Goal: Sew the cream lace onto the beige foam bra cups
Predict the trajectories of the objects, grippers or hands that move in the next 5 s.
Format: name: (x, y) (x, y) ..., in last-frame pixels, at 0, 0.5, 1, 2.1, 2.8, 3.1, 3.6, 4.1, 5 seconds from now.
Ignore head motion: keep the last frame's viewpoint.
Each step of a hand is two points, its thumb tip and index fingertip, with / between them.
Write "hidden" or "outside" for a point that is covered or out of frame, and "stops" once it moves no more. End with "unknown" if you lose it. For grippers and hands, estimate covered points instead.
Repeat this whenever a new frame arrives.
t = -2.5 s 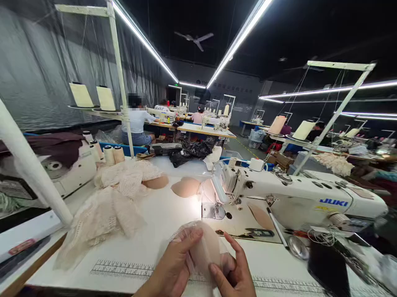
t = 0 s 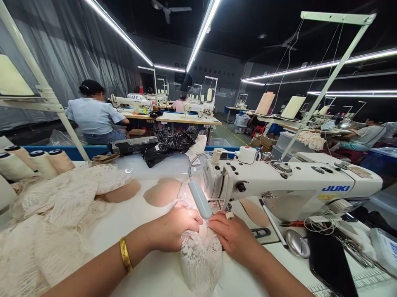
beige foam cup with cream lace: (200, 246) (201, 244) (201, 238) (201, 229) (201, 227) (200, 225) (201, 226) (201, 225) (198, 219)
right hand: (220, 229)/(211, 236) (225, 229)/(216, 234) (222, 218)/(213, 217) (214, 230)/(209, 228) (215, 226)/(207, 227) (215, 225)/(208, 225) (219, 222)/(213, 223) (221, 217)/(215, 217) (219, 223)/(212, 221)

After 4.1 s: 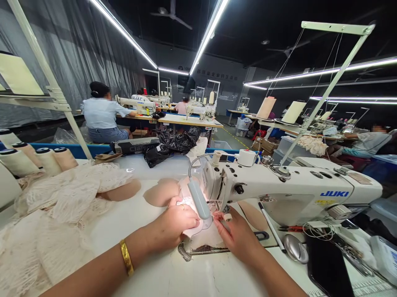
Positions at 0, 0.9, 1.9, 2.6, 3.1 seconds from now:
beige foam cup with cream lace: (200, 226) (197, 220) (192, 207) (192, 201) (188, 206)
left hand: (182, 231)/(196, 230) (191, 235)/(199, 230) unknown
right hand: (219, 218)/(214, 219) (217, 224)/(211, 222) (212, 230)/(204, 230) (211, 227)/(205, 224) (212, 226)/(205, 223)

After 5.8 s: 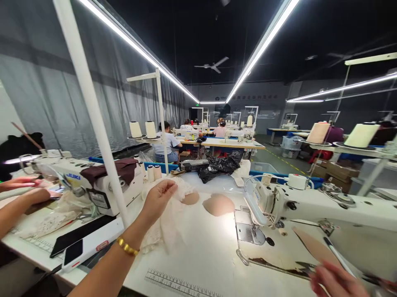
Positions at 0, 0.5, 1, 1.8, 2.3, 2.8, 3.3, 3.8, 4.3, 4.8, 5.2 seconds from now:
cream lace piece: (169, 216) (237, 255) (212, 264) (221, 247) (230, 264) (223, 255) (226, 250) (225, 254) (227, 261) (241, 241) (241, 244)
black thread snips: hidden hidden (279, 260) (321, 273) (341, 280) stops
beige foam cup panel: hidden hidden hidden hidden hidden (192, 199) (210, 200) (223, 261) (222, 258) (232, 238) (235, 242)
pale beige foam cup panel: hidden hidden hidden hidden hidden hidden (231, 204) (240, 215) (228, 198) (206, 193) (206, 193)

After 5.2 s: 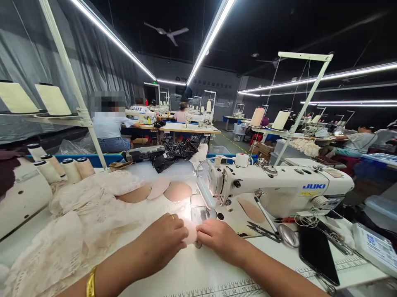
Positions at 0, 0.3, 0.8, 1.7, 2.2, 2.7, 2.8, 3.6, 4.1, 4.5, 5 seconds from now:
cream lace piece: (191, 239) (201, 229) (205, 225) (195, 209) (193, 206) (191, 202) (197, 215) (175, 257) (177, 257) (179, 247) (209, 251)
beige foam cup panel: (189, 233) (200, 228) (204, 228) (203, 225) (203, 220) (195, 206) (199, 218) (193, 262) (189, 258) (190, 258) (211, 237)
left hand: (176, 237)/(179, 242) (191, 229)/(191, 236) (200, 228)/(198, 234) (205, 218)/(202, 221) (206, 216)/(207, 220) unknown
right hand: (202, 230)/(201, 240) (216, 226)/(205, 230) (218, 227)/(208, 231) (218, 222)/(209, 223) (220, 223)/(211, 225) (215, 222)/(209, 223) (209, 223)/(205, 219) (209, 242)/(199, 225) (201, 255)/(201, 231) (201, 280)/(203, 232) (219, 221)/(209, 227)

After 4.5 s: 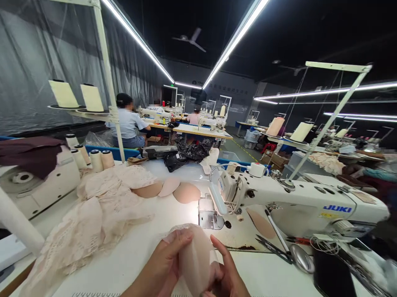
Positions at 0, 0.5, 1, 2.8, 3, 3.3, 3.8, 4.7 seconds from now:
cream lace piece: (189, 247) (216, 259) (222, 259) (217, 239) (216, 239) (212, 229) (216, 224) (215, 224)
beige foam cup panel: (196, 261) (219, 241) (220, 238) (216, 226) (216, 226) (212, 222) stops
left hand: (193, 234)/(199, 238) (197, 248)/(207, 256) unknown
right hand: (206, 285)/(210, 237) (226, 229)/(216, 234) (227, 228)/(216, 231) (236, 222)/(226, 219) (237, 222)/(227, 221) (219, 237)/(215, 225) (233, 227)/(228, 228) (226, 226)/(218, 222)

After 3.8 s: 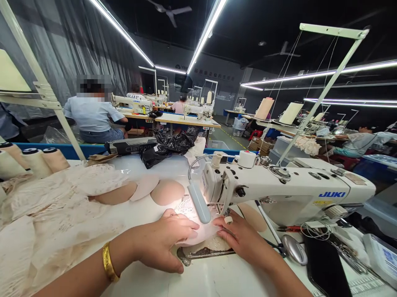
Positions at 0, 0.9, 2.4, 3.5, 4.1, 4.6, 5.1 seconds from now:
cream lace piece: (200, 231) (199, 230) (194, 220) (192, 210) (189, 212) (185, 214) (185, 214)
beige foam cup panel: (201, 231) (199, 227) (194, 224) (193, 208) (190, 207) (187, 207) (187, 207)
cream lace piece: hidden hidden hidden hidden (14, 273) outside hidden
left hand: (181, 270)/(186, 253) (187, 229)/(200, 233) unknown
right hand: (221, 229)/(215, 231) (213, 228)/(204, 224) (220, 223)/(215, 224) (213, 230)/(204, 229) unknown

